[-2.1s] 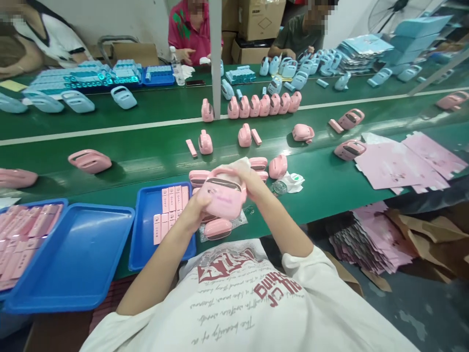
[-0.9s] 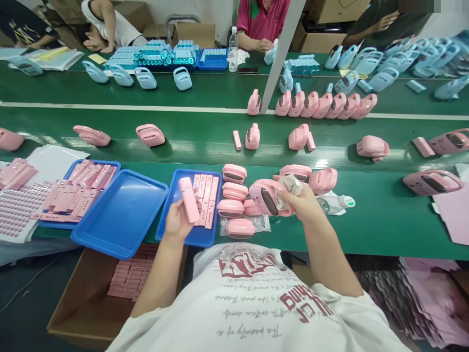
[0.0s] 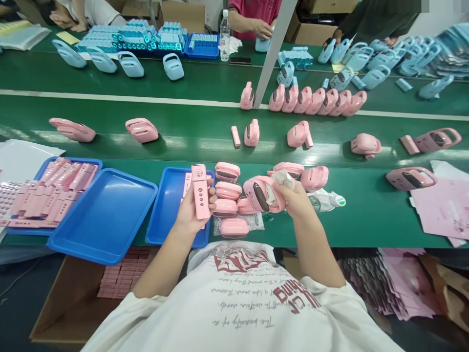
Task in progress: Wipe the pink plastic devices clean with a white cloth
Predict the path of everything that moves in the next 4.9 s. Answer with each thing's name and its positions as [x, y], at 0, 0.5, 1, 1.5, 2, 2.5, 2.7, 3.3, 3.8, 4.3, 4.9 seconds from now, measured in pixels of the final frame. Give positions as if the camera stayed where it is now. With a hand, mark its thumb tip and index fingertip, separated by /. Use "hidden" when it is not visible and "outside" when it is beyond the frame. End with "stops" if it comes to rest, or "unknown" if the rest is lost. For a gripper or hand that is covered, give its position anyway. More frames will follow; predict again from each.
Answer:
white cloth: [284, 179] [222, 129] [195, 128] [207, 129] [229, 163] [254, 184] [270, 185] [309, 161] [290, 166] [242, 185] [242, 205]
pink speaker with handle: [264, 194] [217, 140] [189, 132] [202, 129] stops
pink speaker with handle: [141, 129] [141, 129] [153, 119] [173, 126] [227, 187] [249, 227] [263, 205] [312, 193] [268, 186] [208, 186] [216, 196]
small pink microphone: [200, 192] [188, 142] [192, 135] stops
left hand: [198, 181]/[211, 184] [191, 142]/[190, 143] [152, 132]/[145, 121] [158, 141]/[162, 137] [205, 165]/[206, 161] [231, 181]/[225, 174] [238, 171]/[231, 156] [279, 211]/[269, 171] [263, 202]/[229, 156] [189, 176]/[205, 177] [205, 191]/[221, 195]
right hand: [272, 182]/[268, 174] [209, 122]/[209, 123] [193, 127]/[190, 122] [203, 127]/[200, 128] [227, 176]/[207, 175] [251, 198]/[228, 184] [263, 185]/[244, 179] [319, 161]/[282, 163] [284, 181]/[268, 159] [238, 194]/[227, 173] [223, 218]/[220, 191]

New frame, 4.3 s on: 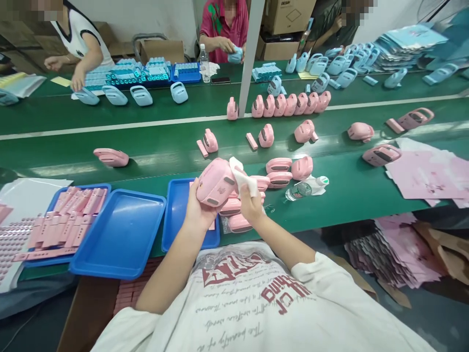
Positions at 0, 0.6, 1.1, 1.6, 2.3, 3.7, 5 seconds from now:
white cloth: [243, 177] [245, 194] [247, 191] [206, 142] [174, 151] [239, 185] [249, 165]
pink speaker with handle: [215, 183] [223, 191] [233, 213] [209, 154] [190, 146] stops
pink speaker with handle: [111, 156] [111, 156] [111, 156] [111, 156] [111, 156] [111, 156] [224, 185]
small pink microphone: [192, 192] [192, 192] [192, 192] [192, 196] [179, 180] [182, 152] [226, 144]
left hand: [199, 177]/[211, 177] [213, 189]/[227, 190] [229, 225]/[226, 195] [194, 195]/[190, 195] [169, 178]/[185, 177] [181, 148]/[181, 150] [221, 169]/[221, 175]
right hand: [242, 183]/[229, 170] [232, 207]/[226, 187] [242, 203]/[248, 202] [202, 148]/[205, 147] [172, 154]/[167, 153] [240, 180]/[234, 187] [231, 188]/[222, 177]

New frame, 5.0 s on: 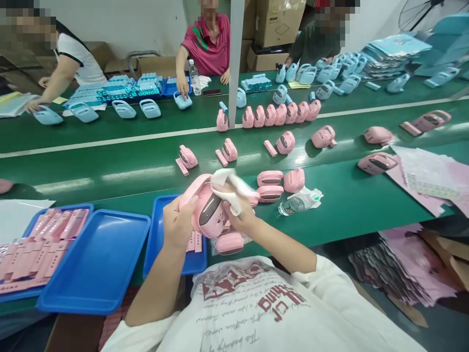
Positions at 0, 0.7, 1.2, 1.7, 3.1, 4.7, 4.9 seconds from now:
white cloth: [230, 188] [262, 192] [253, 189] [238, 183] hidden [270, 216] [267, 213]
pink speaker with handle: [207, 207] [237, 218] [234, 223] [226, 215] [238, 211] [233, 216] [233, 216]
left hand: [196, 196]/[198, 200] [229, 217]/[215, 189] [235, 231]/[219, 202] [230, 220]/[213, 197] [215, 205]/[234, 195] [230, 242]/[194, 199] [223, 243]/[207, 200]
right hand: [208, 215]/[201, 201] [244, 194]/[243, 193] [249, 205]/[230, 197] [242, 209]/[223, 197] unknown

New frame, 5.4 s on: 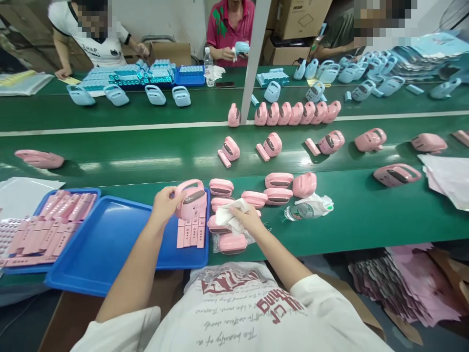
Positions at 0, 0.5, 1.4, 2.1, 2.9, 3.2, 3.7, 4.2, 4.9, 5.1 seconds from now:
white cloth: [233, 215] [246, 206] [251, 211] [254, 210] [259, 209] [248, 192] [238, 184] [245, 202] [219, 225] [234, 213]
pink speaker with handle: [190, 198] [194, 181] [201, 148] stops
small pink microphone: hidden [188, 201] [192, 201] [231, 230] [214, 211] [221, 206] [224, 209] [225, 214] [200, 196] [183, 180]
right hand: [228, 208]/[229, 211] [246, 198]/[245, 199] [255, 205]/[248, 203] unknown

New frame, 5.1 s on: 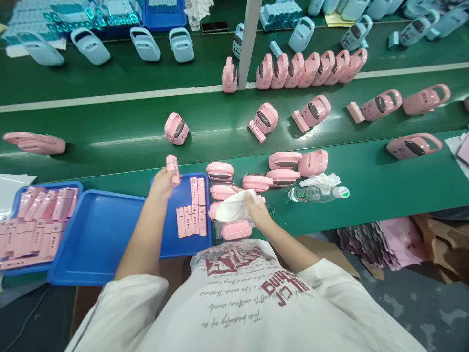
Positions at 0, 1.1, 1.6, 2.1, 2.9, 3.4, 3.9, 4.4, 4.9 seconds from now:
white cloth: [236, 205] [270, 182] [259, 191] [289, 213] [255, 256] [251, 218] [272, 217] [282, 220] [280, 199]
pink speaker with handle: [220, 171] [214, 164] [235, 217] [249, 235] [249, 240] [227, 218] [238, 217] [242, 232] [259, 245]
small pink microphone: [173, 169] [209, 126] stops
left hand: [178, 171]/[176, 168] [210, 160]/[208, 161] [219, 189]/[207, 205] [220, 205]/[213, 220] [226, 223]/[239, 198] [198, 186]/[215, 181] [203, 190]/[216, 191] [201, 193]/[218, 190] [227, 207]/[230, 201]
right hand: [246, 193]/[229, 192] [277, 180]/[271, 174] [235, 221]/[220, 199] [286, 234]/[258, 197] [274, 215]/[241, 196] [235, 243]/[227, 220] [254, 237]/[243, 218] [276, 236]/[256, 207] [268, 198]/[247, 190]

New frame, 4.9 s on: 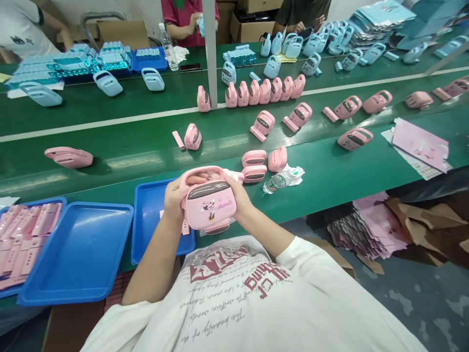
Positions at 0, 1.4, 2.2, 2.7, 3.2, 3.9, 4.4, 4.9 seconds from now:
white cloth: [234, 176] [212, 198] [230, 181] [225, 181] [203, 169] [228, 175] [216, 193] [214, 186]
pink speaker with handle: [209, 199] [186, 169] [130, 141] [144, 139] stops
small pink microphone: [176, 195] [176, 195] [176, 195] [174, 194] [190, 193] [197, 194] [183, 174] [175, 148]
left hand: [189, 183]/[195, 181] [197, 188]/[180, 174] [148, 157]/[129, 156] [179, 198]/[176, 196] [181, 191]/[192, 185] [191, 182]/[209, 189] [185, 170]/[187, 172] [146, 152]/[141, 153]
right hand: [222, 174]/[211, 174] [211, 183]/[209, 183] [233, 175]/[232, 173] [226, 176]/[226, 175] [202, 186]/[192, 181] [224, 180]/[216, 175] [217, 195]/[208, 197] [213, 182]/[212, 185]

